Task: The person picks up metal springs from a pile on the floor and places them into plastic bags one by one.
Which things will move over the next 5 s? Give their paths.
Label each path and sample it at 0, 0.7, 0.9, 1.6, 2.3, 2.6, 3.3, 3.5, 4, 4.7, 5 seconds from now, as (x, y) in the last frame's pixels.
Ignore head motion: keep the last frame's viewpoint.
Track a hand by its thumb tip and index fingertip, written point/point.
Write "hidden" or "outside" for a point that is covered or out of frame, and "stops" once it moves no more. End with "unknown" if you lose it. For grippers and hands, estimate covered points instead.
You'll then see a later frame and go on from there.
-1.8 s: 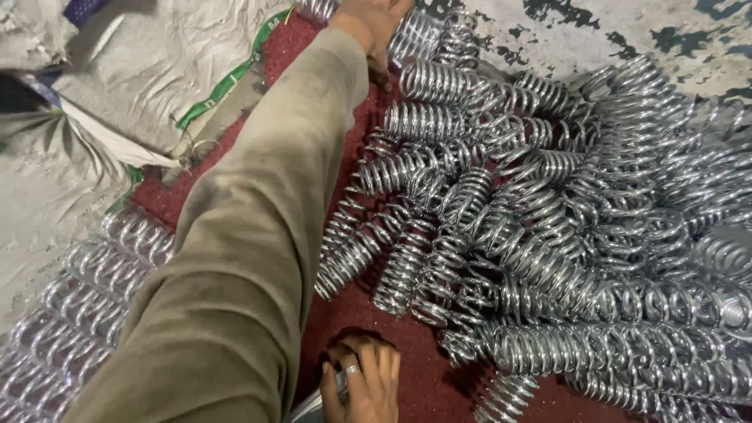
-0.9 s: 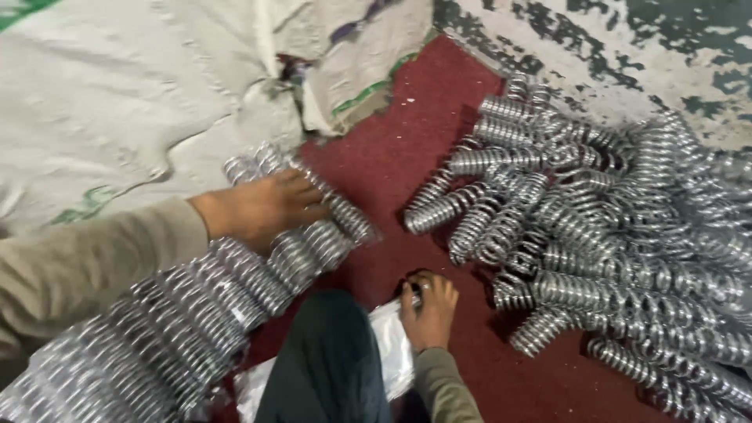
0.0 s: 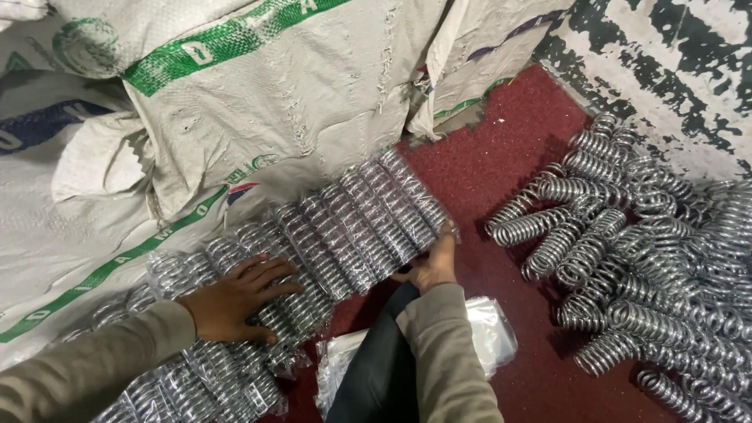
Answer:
bunch of bagged springs: (390, 214) (379, 248) (352, 269) (281, 288) (295, 271) (292, 268) (315, 261) (325, 267) (213, 328) outside hidden
row of bagged springs: hidden hidden hidden hidden hidden hidden hidden hidden hidden (232, 332) (250, 324)
left hand: (281, 347)/(301, 288) (323, 252)/(364, 238) (294, 295)/(330, 280) (140, 401)/(109, 355) (172, 412)/(155, 406) (270, 331)/(263, 300) (325, 282)/(274, 285) (321, 278)/(270, 275) (222, 400)/(137, 358) (124, 388)/(88, 333) (302, 301)/(295, 288)
right hand: (449, 216)/(426, 231) (423, 271)/(410, 259) (390, 319)/(399, 302) (297, 373)/(290, 372) (341, 294)/(361, 287) (318, 285)/(361, 282) (335, 287)/(369, 282) (344, 293)/(363, 291) (265, 400)/(300, 345) outside/(223, 420) (295, 333)/(307, 303)

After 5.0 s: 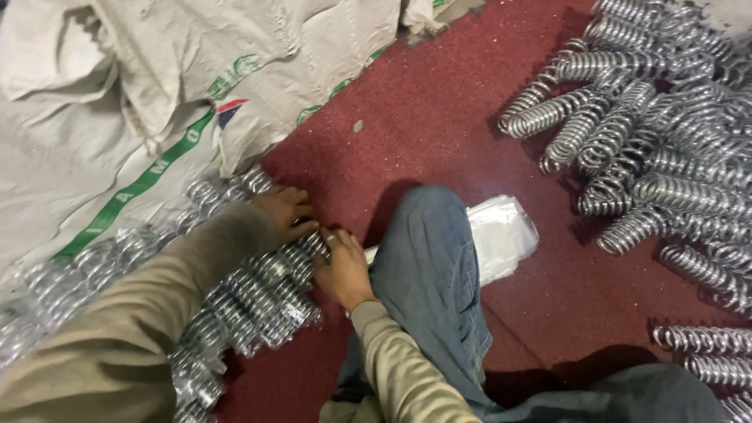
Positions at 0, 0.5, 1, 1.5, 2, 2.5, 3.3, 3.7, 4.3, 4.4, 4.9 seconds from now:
row of bagged springs: (270, 253) (271, 238) (240, 254) (265, 254) (276, 243) (297, 257) stops
chrome coil spring: hidden hidden hidden hidden outside outside outside outside outside outside (681, 353)
left hand: (317, 224)/(307, 214) (305, 233)/(300, 226) (261, 261)/(258, 259) (259, 276)/(288, 251) (305, 273)/(305, 239) (364, 251)/(374, 223) (422, 259)/(404, 230) (428, 259)/(410, 231) (462, 243)/(463, 230) (465, 244)/(462, 232) (491, 222)/(471, 199)
right hand: (315, 256)/(322, 227) (335, 263)/(311, 234) (328, 289)/(281, 263) (388, 302)/(371, 282) unknown

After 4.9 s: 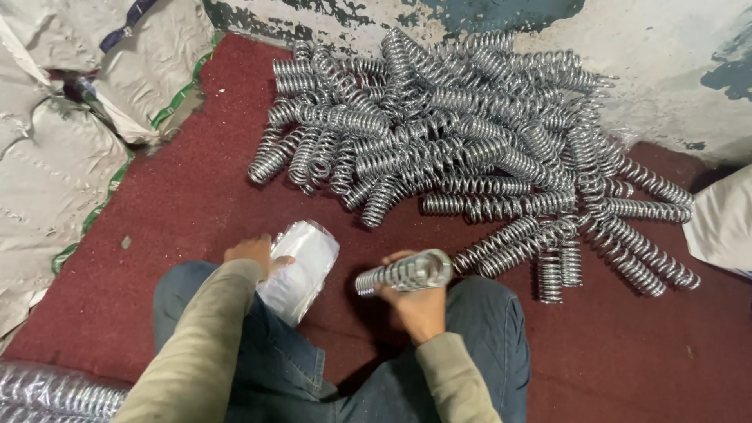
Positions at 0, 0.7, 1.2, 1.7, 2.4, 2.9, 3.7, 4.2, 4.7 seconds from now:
chrome coil spring: (404, 274) (373, 305) stops
clear plastic bag: (297, 270) (297, 273) (301, 229) (384, 416) outside (358, 385) (381, 317) (386, 323) (391, 339)
left hand: (286, 258)/(267, 249) (291, 253)/(276, 251) (275, 237)/(288, 226) outside/(371, 395) (362, 387)/(368, 418) (363, 324)/(366, 329) (357, 291)/(363, 302) (357, 292)/(360, 301) (353, 295)/(353, 302)
right hand: (376, 286)/(392, 261) (343, 321)/(373, 295) (390, 399)/(415, 352) (412, 365)/(400, 374) (386, 397)/(399, 402) (398, 330)/(399, 337) (399, 296)/(392, 297) (406, 313)/(402, 313) (402, 302)/(393, 297)

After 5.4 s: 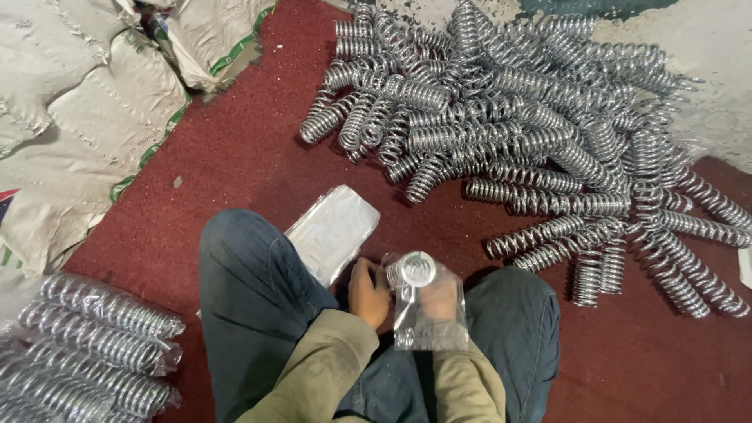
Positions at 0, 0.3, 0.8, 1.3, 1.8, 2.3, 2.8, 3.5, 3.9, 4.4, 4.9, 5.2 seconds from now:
chrome coil spring: (410, 273) (409, 282) (416, 281) (399, 296) (403, 293) (236, 249) (111, 307) (111, 301) stops
clear plastic bag: (423, 303) (411, 283) (419, 281) (400, 296) (404, 294) (241, 249) (111, 308) (111, 301) stops
chrome coil spring: (427, 177) (427, 177) (427, 177) (427, 177) (427, 177) (427, 177) (427, 177) (430, 180) (461, 166) (455, 195) (397, 238) (396, 244)
left hand: (378, 266)/(377, 272) (378, 266)/(372, 270) (400, 295)/(405, 259) (406, 333)/(397, 274) (436, 322)/(437, 309) (280, 277)/(279, 265) (186, 306)/(183, 288) (245, 283)/(208, 252) (256, 248)/(247, 217) (269, 224)/(267, 216) (325, 214)/(308, 201) (299, 207)/(298, 203)
right hand: (418, 273)/(423, 276) (410, 276)/(422, 269) (397, 306)/(409, 281) (413, 297)/(409, 287) (439, 309)/(428, 255) (409, 313)/(422, 277) (411, 286)/(413, 265) (431, 182)/(424, 184) (431, 190)/(421, 195) (469, 178)/(502, 169) (393, 247)/(403, 244) (397, 253)/(399, 247)

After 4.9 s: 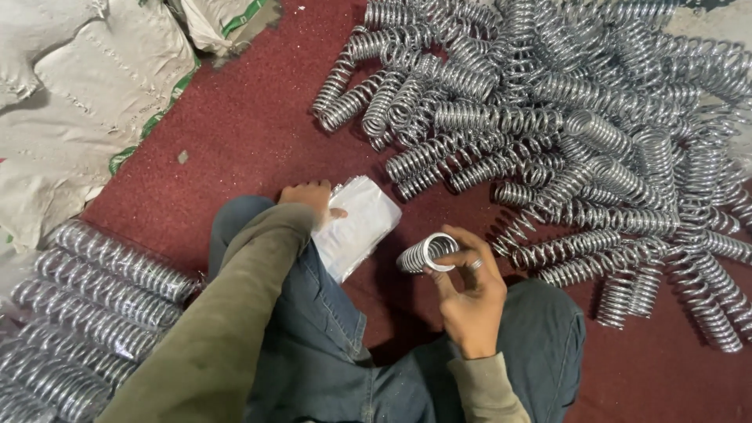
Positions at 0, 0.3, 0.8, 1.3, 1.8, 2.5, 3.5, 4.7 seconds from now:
chrome coil spring: (428, 254) (425, 260) (430, 259) (430, 259) (430, 259) (430, 259) (430, 259) (416, 299)
clear plastic bag: (354, 226) (350, 225) (345, 240) (364, 351) (447, 362) (414, 394) (417, 288) (418, 300)
left hand: (343, 209)/(325, 192) (314, 197)/(313, 191) (319, 186)/(345, 183) (367, 286)/(365, 308) (423, 353)/(426, 340) (436, 348)/(437, 344) (415, 241)/(413, 244) (420, 352)/(402, 290)
right hand: (422, 264)/(435, 263) (426, 271)/(430, 265) (444, 305)/(481, 281) (345, 375)/(362, 341) (493, 361)/(490, 355) (453, 348)/(455, 348) (453, 250)/(443, 253) (425, 332)/(420, 305)

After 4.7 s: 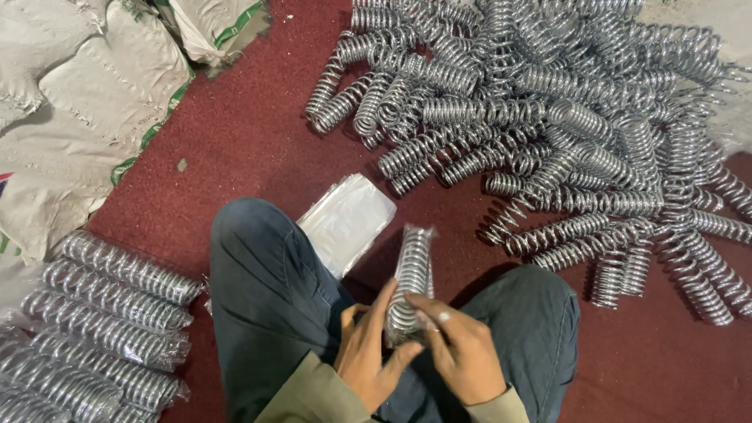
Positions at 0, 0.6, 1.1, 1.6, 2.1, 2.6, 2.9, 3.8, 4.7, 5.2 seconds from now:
chrome coil spring: (410, 286) (415, 305) (153, 267) (99, 369) (85, 349) stops
clear plastic bag: (410, 283) (418, 310) (150, 269) (99, 369) (85, 349) stops
chrome coil spring: (509, 220) (509, 220) (509, 220) (509, 220) (499, 219) (438, 263) (448, 266) (448, 266) (433, 280) (438, 226)
clear plastic bag: hidden hidden hidden (346, 224) (346, 224) (351, 213) (403, 232) (402, 337) (423, 305) (440, 220)
left hand: (417, 337)/(398, 281) (446, 316)/(451, 307) (167, 315)/(215, 299) (145, 367)/(121, 352) (313, 200)/(300, 201) (315, 189)/(315, 188) (385, 209)/(389, 202) (426, 264)/(423, 279) (411, 266)/(411, 250) (433, 279)/(413, 250)
right hand: (420, 318)/(415, 293) (447, 302)/(445, 262) (399, 369)/(389, 333) (469, 283)/(477, 253) (477, 216)/(501, 212) (441, 241)/(447, 249) (436, 262)/(478, 221) (460, 278)/(458, 285) (432, 279)/(443, 265) (404, 306)/(434, 259)

